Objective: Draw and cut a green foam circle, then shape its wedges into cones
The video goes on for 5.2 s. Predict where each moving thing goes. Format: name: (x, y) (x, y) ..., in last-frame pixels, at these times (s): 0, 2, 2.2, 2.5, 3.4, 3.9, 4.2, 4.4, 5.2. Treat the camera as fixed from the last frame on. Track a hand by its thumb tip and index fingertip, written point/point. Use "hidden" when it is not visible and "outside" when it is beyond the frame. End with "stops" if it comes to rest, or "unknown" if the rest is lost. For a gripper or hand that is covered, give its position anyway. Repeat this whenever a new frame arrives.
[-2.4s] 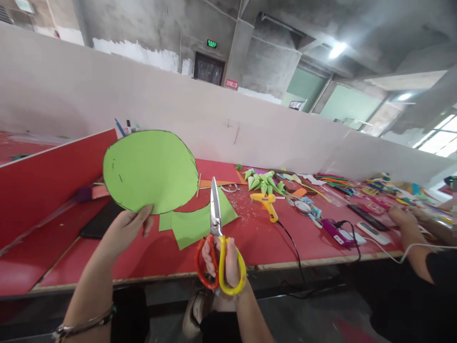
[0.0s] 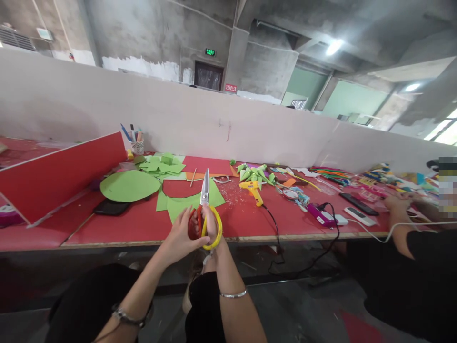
scissors with red and yellow handles: (206, 210) (122, 190) (121, 192) stops
green foam offcut with curved notch: (188, 205) (188, 205) (188, 205) (188, 205) (189, 203) (192, 203) (191, 201) (190, 202) (205, 198)
left hand: (205, 238)/(193, 207) (135, 196)/(113, 187) unknown

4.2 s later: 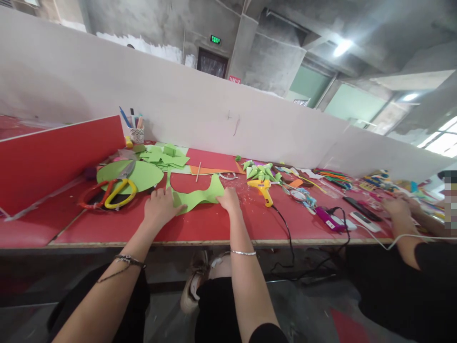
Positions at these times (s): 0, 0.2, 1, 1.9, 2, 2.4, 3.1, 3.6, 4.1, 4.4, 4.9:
green foam offcut with curved notch: (196, 197) (196, 198) (214, 195) (209, 209) (212, 209) (211, 200) (208, 205) stops
left hand: (183, 204)/(169, 188) (182, 203)/(168, 187) (182, 191)/(181, 196) (186, 205)/(186, 192) (185, 206)/(186, 192) (185, 202)/(184, 192) (183, 203)/(184, 196) (183, 204)/(186, 194) (185, 209)/(187, 195) (176, 203)/(182, 195) (180, 201)/(182, 195)

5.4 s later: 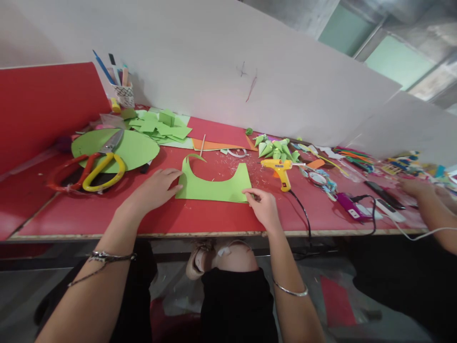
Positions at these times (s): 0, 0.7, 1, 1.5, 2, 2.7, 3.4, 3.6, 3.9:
left hand: (181, 184)/(183, 174) (183, 198)/(184, 174) (181, 196)/(183, 173) (180, 189)/(183, 174) (178, 186)/(183, 168) stops

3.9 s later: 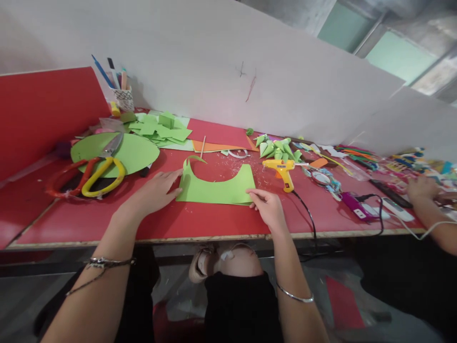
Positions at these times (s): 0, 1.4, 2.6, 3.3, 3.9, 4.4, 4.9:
left hand: (180, 188)/(183, 172) (182, 188)/(184, 173) (184, 191)/(187, 178) stops
right hand: (251, 194)/(245, 192) (251, 198)/(246, 198) (247, 193)/(242, 184) (244, 177)/(240, 171) (240, 173)/(240, 170) (191, 173)/(193, 177) (186, 170)/(191, 171)

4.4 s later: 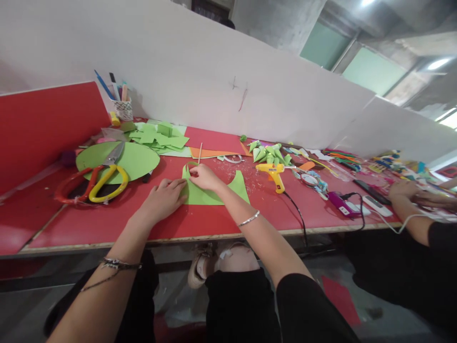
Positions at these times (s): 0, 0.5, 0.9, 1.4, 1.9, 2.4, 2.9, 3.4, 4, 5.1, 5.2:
left hand: (184, 195)/(187, 184) (183, 195)/(187, 184) (184, 195)/(185, 185) (180, 191)/(185, 188) (182, 187)/(185, 183) (182, 190)/(185, 186) (188, 187)/(181, 174) (196, 183)/(184, 194) (186, 177)/(191, 176) (192, 182)/(189, 189) (192, 182)/(188, 190)
right hand: (190, 178)/(192, 182) (185, 175)/(190, 177) (190, 177)/(185, 177) (189, 183)/(184, 180) (189, 180)/(184, 182) (184, 180)/(184, 178) (192, 168)/(195, 168) (195, 160)/(197, 162) (196, 164)/(186, 159) (192, 167)/(197, 172) (194, 162)/(194, 164)

